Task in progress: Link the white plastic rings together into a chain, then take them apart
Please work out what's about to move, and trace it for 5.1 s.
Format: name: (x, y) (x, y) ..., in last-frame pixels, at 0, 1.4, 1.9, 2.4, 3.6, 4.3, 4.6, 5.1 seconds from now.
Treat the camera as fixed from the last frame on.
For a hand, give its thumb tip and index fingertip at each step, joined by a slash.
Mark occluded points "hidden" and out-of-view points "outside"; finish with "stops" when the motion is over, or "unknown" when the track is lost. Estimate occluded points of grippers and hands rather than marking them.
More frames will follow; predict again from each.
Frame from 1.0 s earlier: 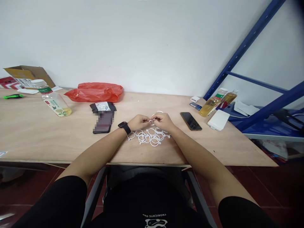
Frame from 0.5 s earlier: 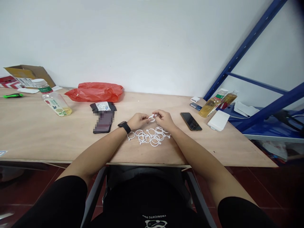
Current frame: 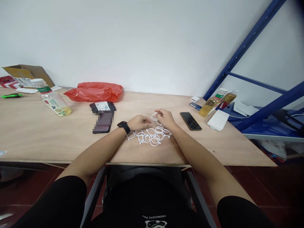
white plastic ring: hidden (149, 120) (150, 118) (151, 118) (154, 117) hidden hidden hidden
white plastic ring: hidden hidden hidden hidden hidden (159, 121) (156, 123) (153, 120)
left hand: (152, 126)/(151, 124) (152, 119)/(149, 118) (152, 115)/(150, 115) (153, 119)/(151, 119) (149, 136)/(150, 131) (153, 133)/(152, 129) (153, 129)/(152, 125) (153, 125)/(151, 124)
right hand: (157, 115)/(154, 112) (151, 118)/(147, 115) (152, 115)/(148, 115) (153, 118)/(151, 117) (159, 115)/(156, 114) (161, 125)/(159, 125) (157, 121)/(153, 121) (155, 119)/(153, 119)

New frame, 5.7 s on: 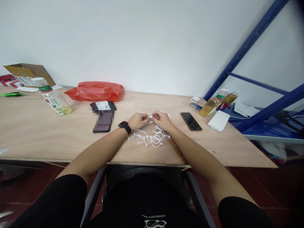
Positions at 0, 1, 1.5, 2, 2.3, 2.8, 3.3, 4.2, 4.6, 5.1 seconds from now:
white plastic ring: (150, 119) (153, 120) (143, 114) hidden hidden hidden hidden hidden hidden hidden
left hand: (151, 119)/(150, 121) (154, 120)/(152, 122) (142, 113)/(142, 113) (150, 117)/(150, 117) (151, 118)/(151, 120) (153, 121)/(150, 124) (154, 121)/(151, 123) (151, 119)/(150, 120) (153, 121)/(149, 124) (155, 123)/(151, 125)
right hand: (152, 118)/(151, 116) (155, 117)/(152, 116) (159, 127)/(156, 126) (156, 116)/(155, 115) (153, 117)/(150, 116) (154, 120)/(151, 118) (155, 117)/(151, 116) (153, 119)/(151, 117) (154, 119)/(150, 118) (155, 120)/(153, 121)

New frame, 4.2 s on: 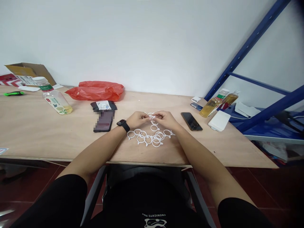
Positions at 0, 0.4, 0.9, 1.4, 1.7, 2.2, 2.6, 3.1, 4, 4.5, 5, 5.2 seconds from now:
white plastic ring: (154, 120) (152, 120) (153, 122) (162, 117) hidden hidden hidden hidden hidden hidden hidden hidden
white plastic ring: (154, 128) (154, 128) (154, 128) (154, 128) (154, 128) (152, 118) (153, 118) (154, 122) hidden hidden hidden hidden
white plastic ring: hidden hidden hidden hidden hidden hidden hidden (141, 133) (142, 132) (145, 119) (148, 120) (149, 119)
left hand: (152, 118)/(150, 120) (153, 121)/(150, 124) (155, 123)/(151, 125) (155, 124)/(153, 124) (153, 130)/(153, 129) (151, 116)/(148, 117) (153, 117)/(152, 120) (155, 122)/(153, 124) (143, 132)/(146, 131) (145, 116)/(148, 116) stops
right hand: (154, 119)/(152, 116) (154, 119)/(151, 117) (155, 120)/(153, 120) (163, 114)/(159, 111) (162, 114)/(158, 112) (156, 116)/(152, 115) (154, 117)/(151, 115) (156, 119)/(153, 119) (160, 115)/(155, 112) (159, 116)/(155, 112) (150, 120)/(149, 121) (151, 120)/(149, 121)

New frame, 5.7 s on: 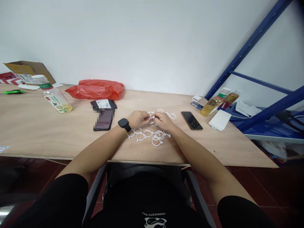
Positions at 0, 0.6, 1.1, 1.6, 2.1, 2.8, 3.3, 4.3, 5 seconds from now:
white plastic ring: (138, 130) (138, 130) (141, 128) (150, 119) (152, 120) (156, 119) hidden hidden hidden
white plastic ring: (140, 136) (140, 136) (140, 136) (140, 136) (140, 136) (140, 136) (141, 129) (147, 121) hidden
left hand: (151, 120)/(149, 120) (146, 126)/(146, 124) (142, 126)/(143, 125) (151, 118)/(150, 117) (153, 119)/(149, 120) (143, 129)/(142, 126) (142, 126)/(142, 126) (150, 121)/(142, 123) (133, 130)/(137, 126)
right hand: (154, 118)/(151, 120) (157, 115)/(152, 113) (156, 114)/(153, 111) (151, 118)/(149, 118) (155, 117)/(149, 117) (157, 116)/(152, 114) (157, 114)/(153, 110) (151, 122)/(145, 122) (159, 114)/(154, 113)

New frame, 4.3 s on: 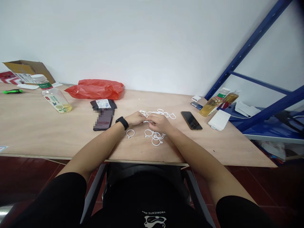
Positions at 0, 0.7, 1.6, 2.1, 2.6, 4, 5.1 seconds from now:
white plastic ring: (131, 133) (131, 133) (148, 117) (150, 119) (153, 119) hidden hidden
white plastic ring: (149, 133) (149, 133) (149, 133) (149, 133) (149, 133) (150, 115) (150, 114)
left hand: (149, 121)/(142, 123) (133, 130)/(137, 126) (149, 114)/(147, 117) (152, 118)/(149, 118) (153, 119)/(150, 120) (148, 116)/(148, 117) (147, 114)/(148, 112)
right hand: (151, 122)/(145, 121) (159, 114)/(154, 113) (150, 119)/(146, 117) (151, 118)/(150, 118) (155, 117)/(151, 118) (153, 115)/(152, 115) (154, 115)/(152, 113)

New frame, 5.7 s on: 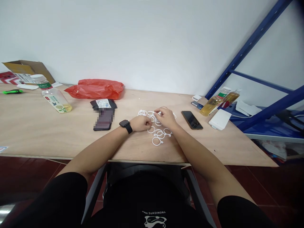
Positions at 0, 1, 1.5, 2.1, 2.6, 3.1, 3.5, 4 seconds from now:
white plastic ring: (151, 129) (152, 119) (152, 118) (150, 119) (150, 117) (161, 113) hidden hidden
white plastic ring: hidden (158, 132) (158, 132) (158, 132) (158, 132) (158, 132) (158, 131) (152, 124)
left hand: (150, 127)/(150, 127) (150, 117)/(150, 117) (150, 119)/(150, 118) (148, 118)/(148, 118) (147, 114)/(150, 113) (156, 134)/(157, 132) (153, 132)/(157, 132) (150, 118)/(150, 119)
right hand: (155, 113)/(154, 112) (152, 117)/(150, 117) (152, 119)/(151, 120) (150, 119)/(148, 120) (151, 116)/(150, 117) (157, 112)/(157, 110) (157, 112)/(156, 111) (158, 115)/(153, 112)

